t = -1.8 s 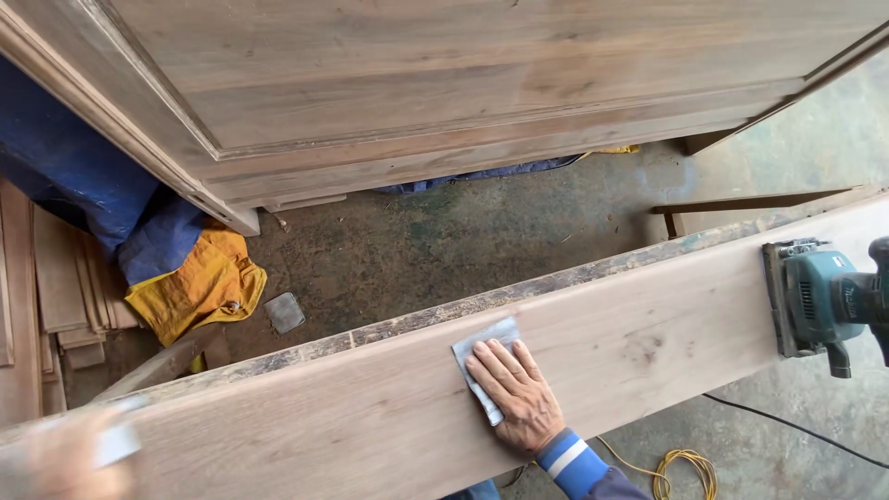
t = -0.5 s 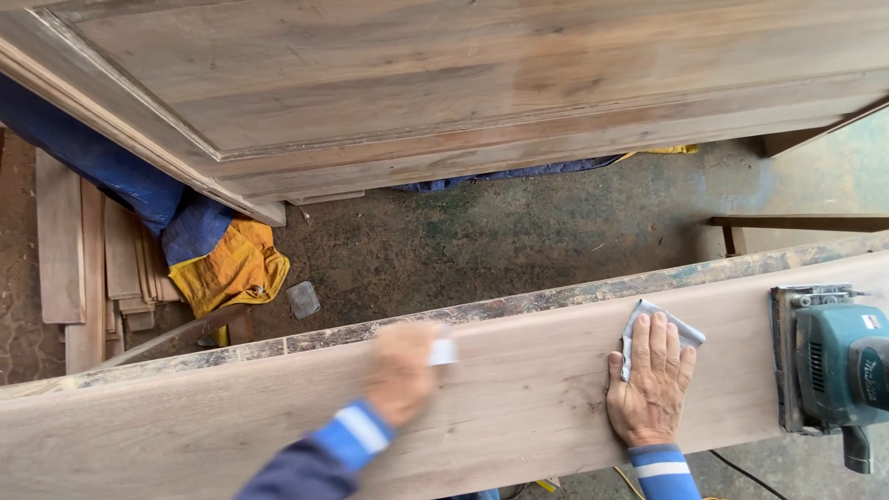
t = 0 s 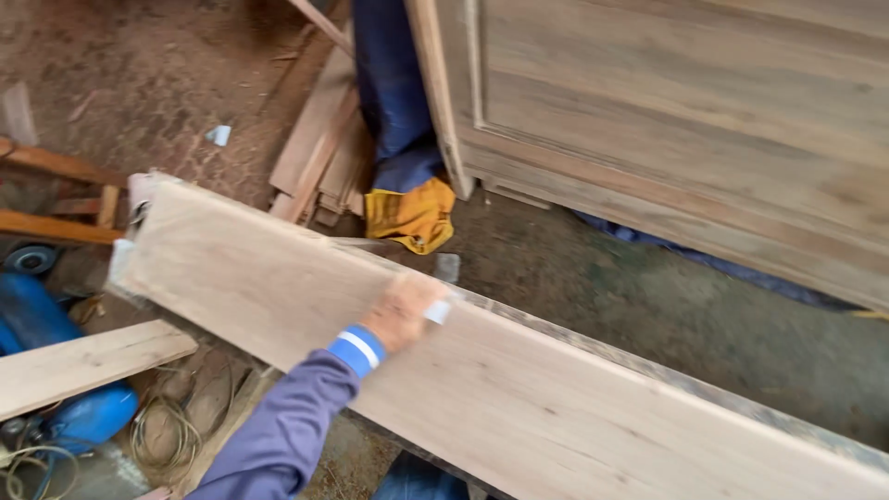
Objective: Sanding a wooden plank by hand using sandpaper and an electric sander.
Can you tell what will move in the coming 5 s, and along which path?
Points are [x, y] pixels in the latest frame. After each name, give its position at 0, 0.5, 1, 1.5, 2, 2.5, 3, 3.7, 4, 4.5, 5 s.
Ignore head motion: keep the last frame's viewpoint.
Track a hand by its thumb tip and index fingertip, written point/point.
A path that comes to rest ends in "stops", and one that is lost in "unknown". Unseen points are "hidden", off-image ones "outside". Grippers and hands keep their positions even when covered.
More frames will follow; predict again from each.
worn grey sandpaper with blue backing: [432, 306] [162, 258] [158, 254] [154, 256] [152, 258] [151, 254] [142, 247] [144, 245] [152, 254] [142, 250] [131, 253]
folded pale grey sandpaper: [699, 412] [578, 335] [138, 191] [148, 193] [199, 216] [254, 230] [208, 218] [239, 248] [347, 322] [203, 222] [150, 202]
left hand: [438, 315]/[451, 294] [198, 271]/[174, 243] [202, 272]/[160, 240] [191, 268]/[148, 239] [189, 271]/[148, 241] [186, 267]/[149, 239] [184, 255]/[147, 234] [186, 257]/[154, 226] [171, 278]/[168, 233] [157, 279]/[145, 241] [147, 277]/[131, 252]

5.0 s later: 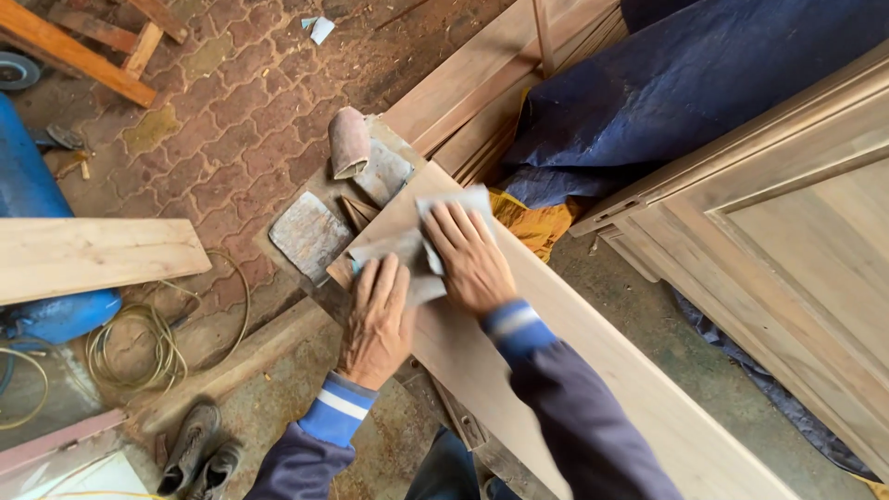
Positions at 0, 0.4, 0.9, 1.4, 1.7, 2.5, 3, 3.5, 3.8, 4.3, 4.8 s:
worn grey sandpaper with blue backing: [396, 268] [391, 243] [418, 261] outside [566, 382] [476, 329] [482, 317] [485, 322] [476, 313] [470, 320] [467, 325]
folded pale grey sandpaper: [454, 224] [598, 454] [508, 378] outside outside [653, 487] [647, 448] [681, 471] [568, 350] [578, 352] [617, 428]
left hand: [407, 304]/[397, 267] [397, 280]/[390, 241] [436, 300]/[434, 256] outside [585, 411]/[586, 390] [498, 358]/[496, 326] [497, 351]/[492, 305] [498, 355]/[495, 307] [502, 348]/[485, 307] [496, 347]/[471, 309] [490, 350]/[465, 314]
right hand: [444, 261]/[435, 217] [574, 470]/[563, 428] [512, 425]/[499, 373] outside outside outside/[650, 485] [637, 477]/[623, 428] [657, 488]/[645, 444] [577, 395]/[558, 353] [577, 382]/[560, 340] [612, 454]/[588, 413]

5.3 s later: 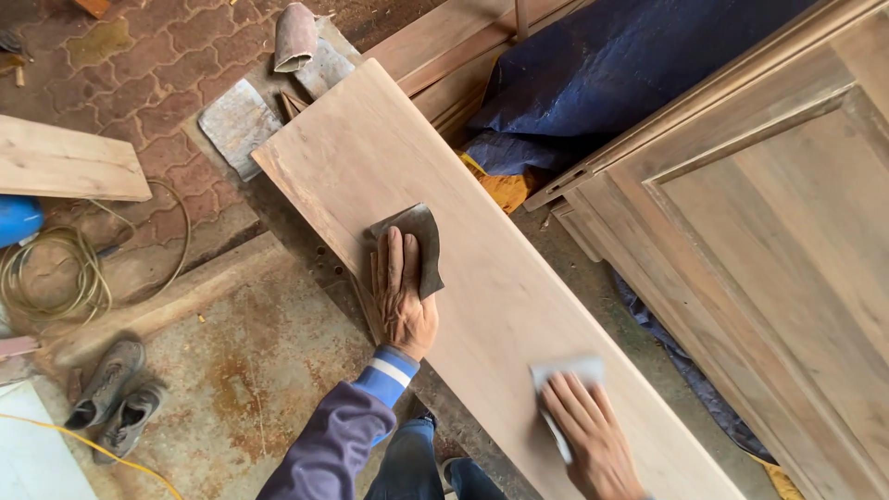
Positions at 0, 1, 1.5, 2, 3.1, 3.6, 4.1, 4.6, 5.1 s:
worn grey sandpaper with blue backing: [407, 247] [395, 245] [415, 243] [504, 362] [383, 198] [387, 194] [387, 166] [604, 422] [675, 456]
folded pale grey sandpaper: [568, 397] [459, 261] [561, 448] outside [543, 436] [534, 429] [555, 374] outside outside
left hand: [428, 275]/[410, 240] [428, 272]/[401, 235] [440, 271]/[417, 231] [503, 403]/[540, 367] [408, 232]/[397, 190] [410, 228]/[399, 185] [409, 209]/[402, 167] [574, 449]/[623, 437] [643, 471]/[687, 468]
right hand: [563, 419]/[535, 374] [450, 311]/[440, 260] [554, 483]/[542, 427] outside [522, 453]/[515, 407] [518, 451]/[506, 411] [541, 412]/[548, 363] outside outside

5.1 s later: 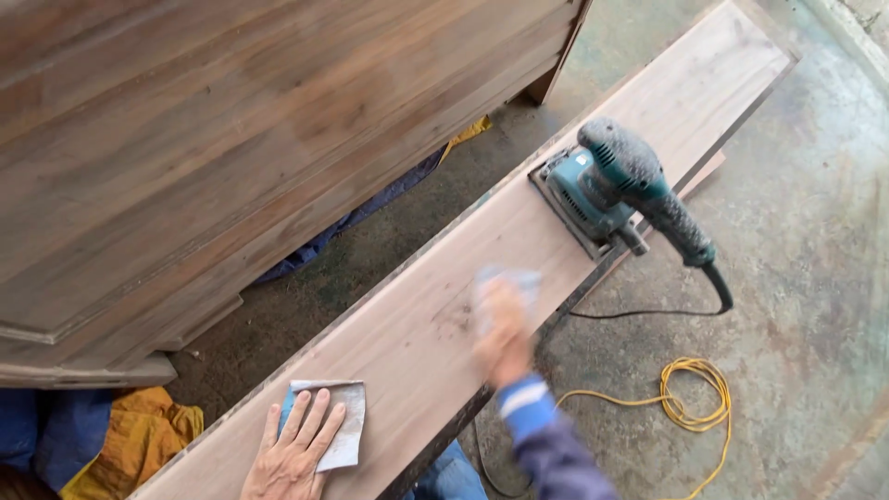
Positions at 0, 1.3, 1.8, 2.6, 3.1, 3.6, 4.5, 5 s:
worn grey sandpaper with blue backing: [324, 422] [324, 418] [330, 429] [441, 284] [476, 309] [431, 279] [523, 290] [484, 314]
folded pale grey sandpaper: [504, 301] [448, 385] [430, 366] [508, 332] [526, 306] [419, 263] [515, 289] [475, 303]
teal electric sander: [611, 192] [611, 192] [611, 192] [611, 192] [611, 192] [615, 171] [643, 381] [547, 338]
left hand: [335, 457]/[335, 412] [335, 448]/[337, 403] [335, 464]/[345, 411] [443, 315]/[456, 267] [487, 353]/[480, 337] [420, 279]/[403, 260] [504, 294]/[520, 267] unknown
right hand: [486, 320]/[477, 301] [455, 401]/[438, 370] [427, 384]/[418, 348] [513, 350]/[507, 328] [548, 331]/[547, 295] [597, 217]/[597, 212] [586, 428]/[589, 432] [480, 375]/[488, 363]

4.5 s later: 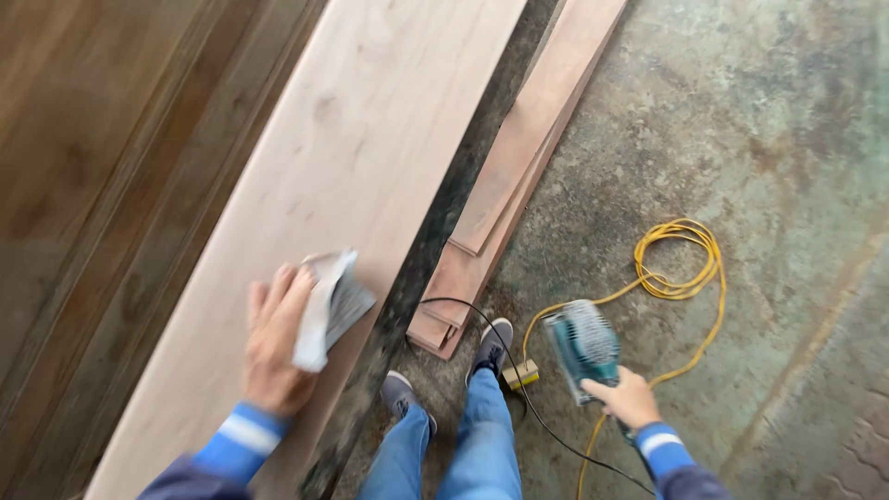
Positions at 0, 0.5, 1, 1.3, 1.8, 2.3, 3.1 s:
worn grey sandpaper with blue backing: [338, 306] [297, 363] [258, 419] [294, 316] [233, 359] [299, 299] [339, 310]
folded pale grey sandpaper: [320, 311] [270, 359] [220, 405] [276, 304] [265, 392] outside [513, 125]
teal electric sander: [586, 351] [475, 308] [467, 299] stops
right hand: [585, 383]/[596, 381] [469, 342]/[474, 325] [510, 367]/[514, 348] [502, 402]/[518, 372] [215, 493]/[253, 374] outside [563, 132]/[490, 137]

